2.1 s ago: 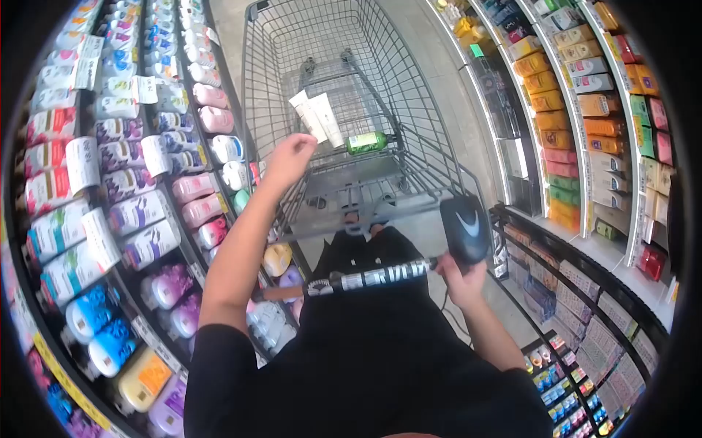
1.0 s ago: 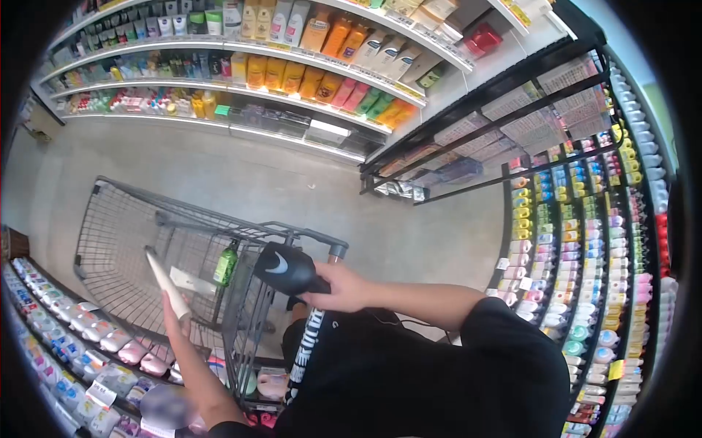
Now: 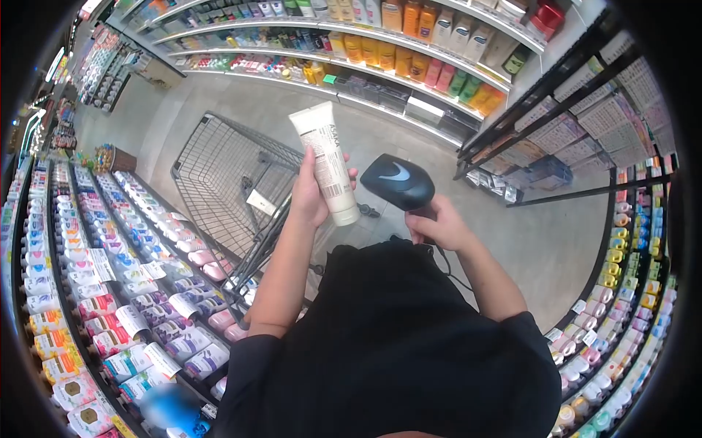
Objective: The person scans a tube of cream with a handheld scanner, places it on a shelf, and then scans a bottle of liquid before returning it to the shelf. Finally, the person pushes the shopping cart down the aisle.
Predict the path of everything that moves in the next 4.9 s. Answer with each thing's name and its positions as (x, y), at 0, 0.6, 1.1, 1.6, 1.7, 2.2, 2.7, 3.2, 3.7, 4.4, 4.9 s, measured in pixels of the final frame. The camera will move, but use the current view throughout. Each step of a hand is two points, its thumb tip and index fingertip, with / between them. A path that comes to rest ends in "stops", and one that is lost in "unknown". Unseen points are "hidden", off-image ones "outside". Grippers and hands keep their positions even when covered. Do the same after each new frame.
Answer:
cream ASAKA tube: (327, 164) (335, 157) (348, 162) (357, 168) (358, 168) (367, 180) (374, 191) (395, 204) (397, 202) (389, 208) (346, 183)
black handheld barcode scanner: (398, 184) (388, 204) (419, 216) (425, 235) (426, 236) (437, 255) (453, 255) (499, 147) (463, 138) (453, 146) (435, 243)
left hand: (312, 150)/(340, 152) (319, 148)/(345, 143) (353, 158)/(361, 148) (333, 152)/(371, 149) (336, 154)/(374, 150) (340, 167)/(382, 155) (343, 176)/(388, 159) (362, 192)/(411, 178) (380, 204)/(405, 186) (358, 201)/(405, 186) (322, 170)/(358, 154)
right hand: (410, 217)/(406, 209) (409, 234)/(399, 224) (438, 252)/(426, 235) (447, 271)/(431, 251) (447, 274)/(430, 253) (454, 284)/(442, 266) (459, 289)/(441, 253) (461, 207)/(477, 169) (412, 201)/(440, 161) (413, 220)/(432, 178) (448, 278)/(433, 239)

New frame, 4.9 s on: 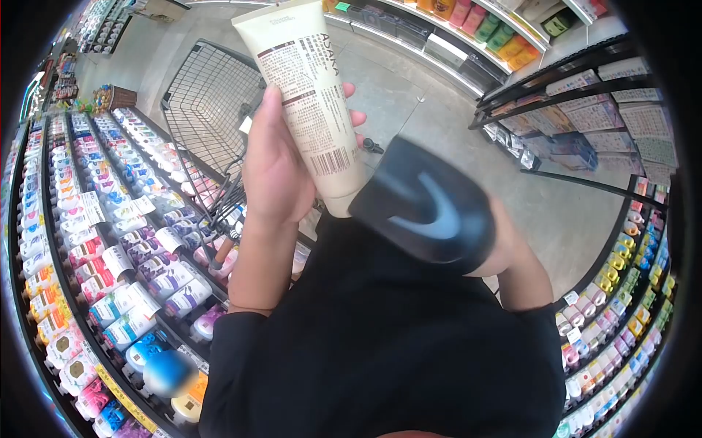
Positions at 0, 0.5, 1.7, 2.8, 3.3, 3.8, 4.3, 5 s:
cream ASAKA tube: (307, 109) hidden (266, 84) (514, 62) (524, 6) (518, 38) (524, 49) (526, 39)
black handheld barcode scanner: (423, 206) (393, 202) (316, 195) (582, 95) (577, 67) (566, 90) (530, 115) (525, 115)
right hand: (433, 257)/(421, 200) (421, 259)/(398, 200) (345, 252)/(337, 206) (578, 115)/(576, 105) (574, 77)/(573, 76) (564, 104)/(563, 96) (531, 132)/(529, 123) (525, 129)/(525, 125)

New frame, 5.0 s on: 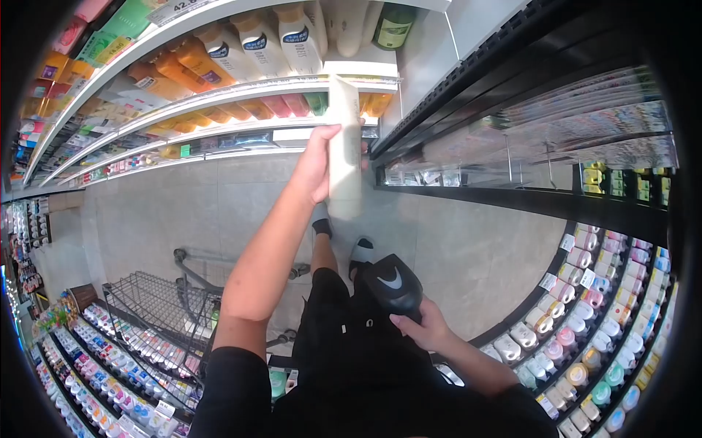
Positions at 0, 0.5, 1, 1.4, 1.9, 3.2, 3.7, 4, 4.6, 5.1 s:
cream ASAKA tube: (344, 148) (341, 138) (326, 134) (356, 143) (352, 76) (334, 43) (329, 36) (328, 31) (330, 43) (330, 43)
black handheld barcode scanner: (392, 286) (394, 280) (391, 277) (393, 277) (397, 279) (418, 285) (426, 286) (436, 287) (427, 285) (306, 356)
left hand: (340, 126)/(362, 126) (335, 110)/(353, 117) (346, 141)/(321, 126) (351, 153)/(341, 120) (369, 93)/(344, 64) (356, 48)/(312, 35) (354, 44)/(305, 33) (350, 44)/(300, 33) (322, 218)/(292, 198) (220, 408)/(215, 409)
right hand: (394, 318)/(394, 305) (395, 313)/(395, 295) (392, 309)/(392, 290) (392, 307)/(394, 294) (396, 309)/(397, 296) (411, 314)/(413, 304) (417, 313)/(419, 306) (426, 312)/(425, 311) (419, 314)/(418, 306) (325, 382)/(320, 366)

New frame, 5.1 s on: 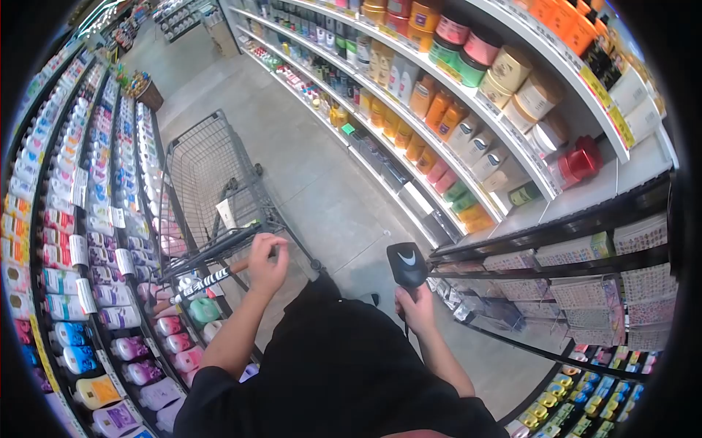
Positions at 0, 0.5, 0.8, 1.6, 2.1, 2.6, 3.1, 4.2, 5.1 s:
white tube with blue emblem: (226, 214) (226, 214) (226, 214) (226, 214) (226, 214) (228, 213) (199, 201) (265, 292) (266, 223)
black handheld barcode scanner: (407, 265) (319, 279) (257, 277) (247, 229) (246, 220) (249, 228) (234, 216) (256, 364) (241, 291)
left hand: (284, 247)/(284, 243) (208, 268)/(207, 264) (216, 271)/(215, 265) (191, 259)/(197, 257) (215, 221)/(214, 224) (236, 221)/(226, 227) (199, 200)/(204, 205) (250, 277)/(282, 305) (256, 212)/(282, 237)
right hand: (396, 290)/(400, 281) (311, 301)/(316, 298) (249, 301)/(259, 293) (243, 252)/(250, 249) (235, 236)/(244, 243) (232, 246)/(240, 234) (222, 235)/(234, 229) (245, 385)/(254, 373) (228, 316)/(246, 300)

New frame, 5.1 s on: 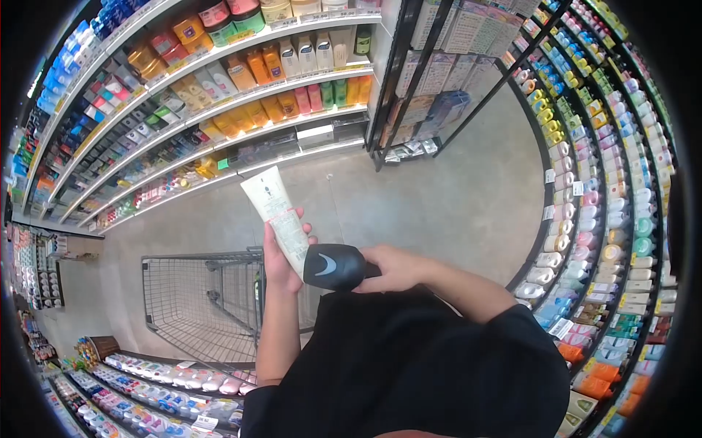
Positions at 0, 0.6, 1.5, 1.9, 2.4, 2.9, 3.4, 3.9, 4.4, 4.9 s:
white tube with blue emblem: (280, 222) (344, 149) (369, 71) (365, 68) (368, 77) (374, 79) (372, 64) (384, 60) (382, 61) (376, 62)
black handheld barcode scanner: (335, 267) (417, 161) (430, 103) (417, 90) (418, 93) (430, 98) (436, 97) (419, 85) (424, 87) (433, 97)
left hand: (266, 224)/(300, 211) (325, 146)/(352, 139) (370, 80)/(366, 69) (364, 76)/(364, 67) (373, 75)/(370, 76) (382, 78)/(375, 82) (362, 57)/(381, 62) (373, 56)/(395, 61) (368, 55)/(390, 60) (382, 72)/(368, 65)
right hand: (355, 289)/(345, 269) (435, 183)/(423, 173) (438, 118)/(436, 115) (423, 100)/(421, 98) (427, 103)/(423, 99) (438, 108)/(433, 105) (445, 109)/(439, 106) (436, 96)/(425, 94) (439, 99)/(431, 96) (442, 108)/(439, 109)

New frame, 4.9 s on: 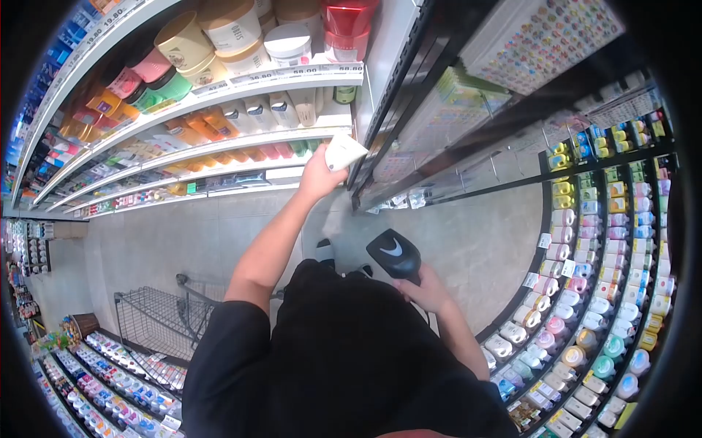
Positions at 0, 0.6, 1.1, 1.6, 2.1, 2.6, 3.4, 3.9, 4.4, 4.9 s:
white tube with blue emblem: (341, 153) (339, 109) (334, 103) (330, 106) (321, 104) (326, 104) (331, 107) stops
left hand: (346, 172)/(332, 151) (345, 120)/(331, 103) (345, 104)/(327, 107) (341, 110)/(321, 109) (334, 107)/(308, 108) (339, 107)/(315, 108) (299, 103)/(288, 96) (292, 96)/(294, 100) (291, 98)/(293, 104) (293, 98)/(293, 110)
right hand: (395, 284)/(397, 274) (389, 278)/(394, 269) (389, 282)/(393, 277) (391, 284)/(395, 282) (391, 289)/(395, 286) (392, 287)/(395, 284) (390, 279)/(395, 278) (386, 273)/(390, 270) stops

